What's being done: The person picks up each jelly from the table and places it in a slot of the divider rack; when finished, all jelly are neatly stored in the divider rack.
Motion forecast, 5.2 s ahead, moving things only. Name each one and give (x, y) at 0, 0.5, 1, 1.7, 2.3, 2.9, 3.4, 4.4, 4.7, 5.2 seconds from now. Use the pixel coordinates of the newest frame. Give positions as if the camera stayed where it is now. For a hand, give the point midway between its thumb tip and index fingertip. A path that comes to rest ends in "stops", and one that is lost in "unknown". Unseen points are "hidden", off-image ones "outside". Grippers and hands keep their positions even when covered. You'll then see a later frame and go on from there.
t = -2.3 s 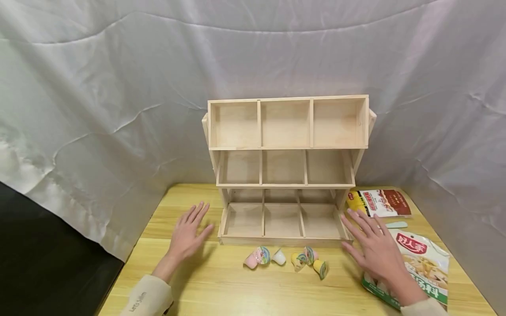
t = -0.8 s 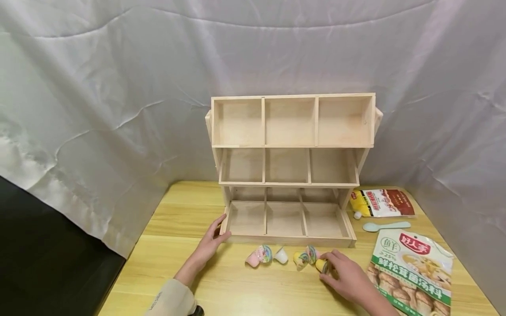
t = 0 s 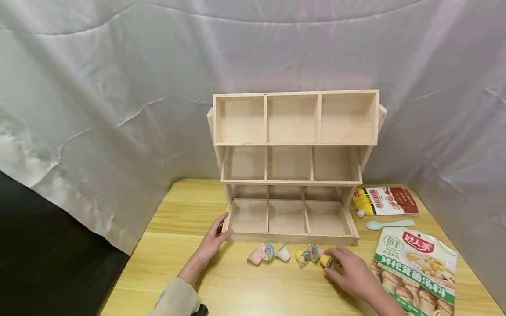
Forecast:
yellow jelly cup: (327, 261) (324, 250) (300, 234) (263, 213) (248, 206) (246, 209) (246, 210) (243, 213) stops
right hand: (324, 263) (321, 250) (298, 235) (262, 213) (247, 206) (246, 208) (245, 211) stops

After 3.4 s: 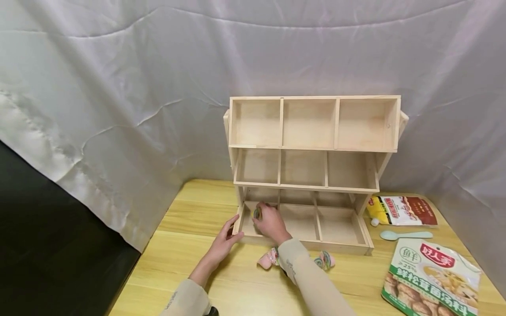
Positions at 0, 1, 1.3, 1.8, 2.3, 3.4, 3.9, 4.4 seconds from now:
right hand: (256, 214) (252, 215) (253, 216) (252, 214) (278, 217) (324, 259) stops

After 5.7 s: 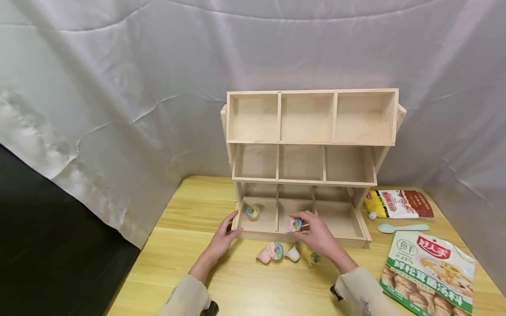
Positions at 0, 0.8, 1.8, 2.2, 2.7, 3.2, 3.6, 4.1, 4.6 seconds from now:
pink jelly cup: (296, 225) (272, 217) (265, 219) stops
right hand: (291, 225) (267, 219) (260, 220) (259, 221) (259, 224) (259, 224) (259, 224) (261, 221) (284, 224)

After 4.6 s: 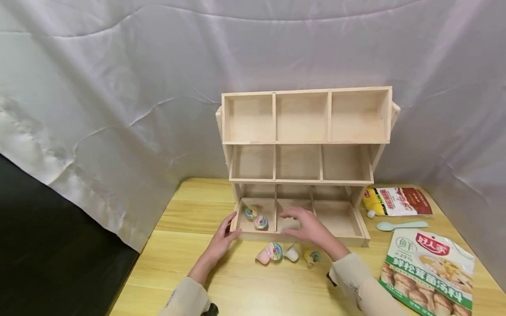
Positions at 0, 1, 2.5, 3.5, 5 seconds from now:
yellow jelly cup: (312, 257) (312, 257) (313, 252) (310, 229) (297, 215)
right hand: (282, 224) (309, 258) (309, 253) (309, 227) (294, 214)

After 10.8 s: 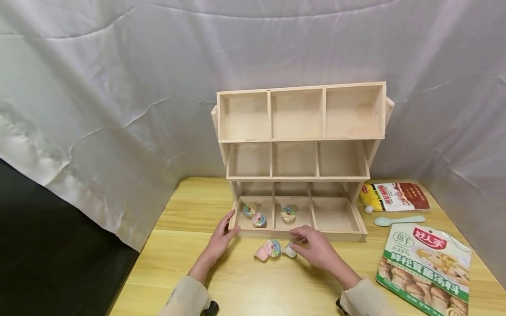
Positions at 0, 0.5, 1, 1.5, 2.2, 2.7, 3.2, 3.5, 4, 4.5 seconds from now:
white jelly cup: (289, 251) (290, 249) (290, 249) (291, 244) (296, 230) (300, 225) (299, 219) stops
right hand: (291, 239) (284, 247) (286, 248) (288, 241) (292, 228) (295, 226) (294, 220) stops

